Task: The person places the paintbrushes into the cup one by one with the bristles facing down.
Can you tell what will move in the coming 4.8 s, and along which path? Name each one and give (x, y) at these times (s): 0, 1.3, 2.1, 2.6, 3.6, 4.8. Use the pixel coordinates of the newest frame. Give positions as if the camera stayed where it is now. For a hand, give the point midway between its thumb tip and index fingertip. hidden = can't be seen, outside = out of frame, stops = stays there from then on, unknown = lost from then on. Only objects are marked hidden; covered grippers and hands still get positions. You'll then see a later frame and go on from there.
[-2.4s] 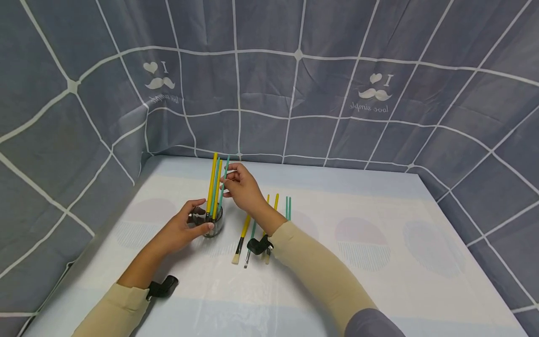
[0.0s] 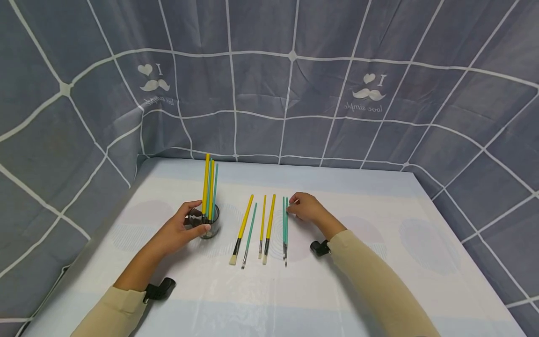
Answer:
long teal paintbrush: (286, 231) (297, 230) (299, 230) (297, 224) (273, 212) (232, 181)
right hand: (286, 207) (284, 209) (286, 208) (286, 201) (268, 186) (235, 154)

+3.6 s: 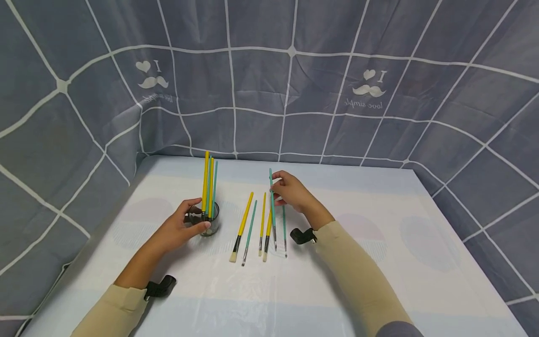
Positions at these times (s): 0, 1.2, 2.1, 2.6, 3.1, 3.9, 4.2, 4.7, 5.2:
long teal paintbrush: (273, 210) (232, 178) (218, 186) (216, 194) stops
right hand: (268, 183) (234, 151) (218, 164) (214, 180) (234, 188) (272, 195) (278, 203) (281, 208) (279, 209)

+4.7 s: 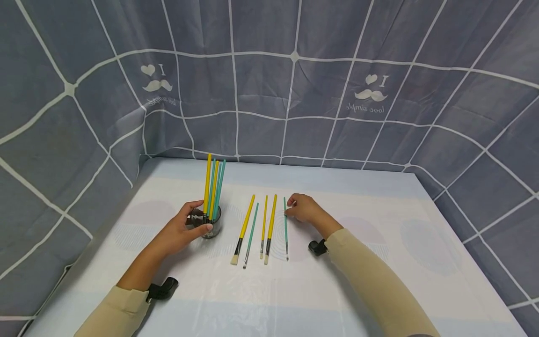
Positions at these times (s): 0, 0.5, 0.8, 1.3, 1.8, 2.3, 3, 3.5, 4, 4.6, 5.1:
small teal paintbrush: (286, 228) (285, 229) (285, 229) (288, 228) (290, 228) (286, 223) (273, 211) (268, 207) (260, 203) (247, 196) (243, 184)
right hand: (283, 210) (281, 211) (280, 211) (279, 212) (280, 210) (275, 203) (266, 191) (263, 185) (257, 181) (247, 175) (244, 165)

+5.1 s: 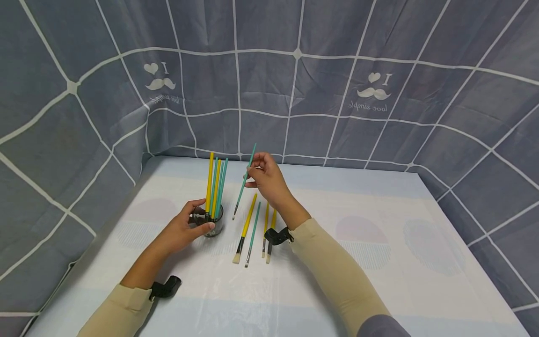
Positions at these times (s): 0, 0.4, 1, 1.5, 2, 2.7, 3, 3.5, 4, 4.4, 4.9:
small teal paintbrush: (244, 183) (236, 175) (225, 188) (221, 193) stops
thick yellow paintbrush: (273, 228) (273, 228) (273, 228) (273, 228) (273, 228) (273, 228) (273, 228) (272, 228) (273, 227) (278, 227) (284, 226)
right hand: (246, 163) (239, 157) (227, 171) (221, 181) (233, 184) (268, 198) (273, 206) stops

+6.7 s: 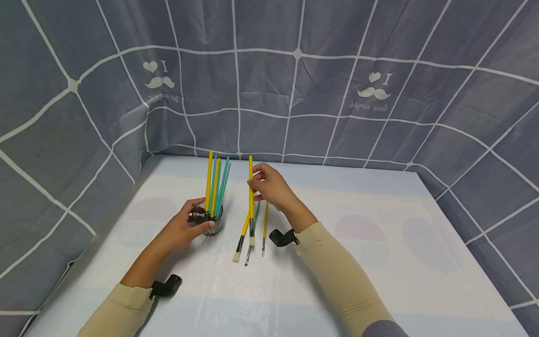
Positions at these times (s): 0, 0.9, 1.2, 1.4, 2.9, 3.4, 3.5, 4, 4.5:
thick yellow paintbrush: (251, 201) (240, 176) (234, 175) (228, 180) (225, 191) stops
right hand: (246, 177) (242, 156) (238, 156) (230, 164) (232, 188) (253, 194) (254, 196) (262, 205) (264, 207)

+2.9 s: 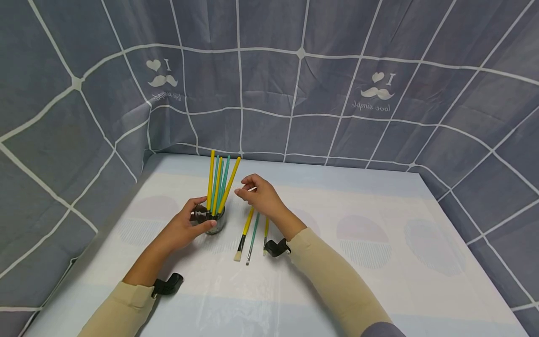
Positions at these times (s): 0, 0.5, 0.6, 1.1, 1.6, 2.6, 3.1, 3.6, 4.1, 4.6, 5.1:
thin yellow paintbrush: (267, 225) (267, 225) (267, 225) (267, 225) (267, 225) (272, 223) (276, 222) (276, 223) (278, 221) (275, 219) (270, 217)
right hand: (234, 187) (255, 193) (256, 196) (264, 205) (266, 207) (266, 206) (268, 205) (268, 206) (268, 205) (265, 203) (261, 195)

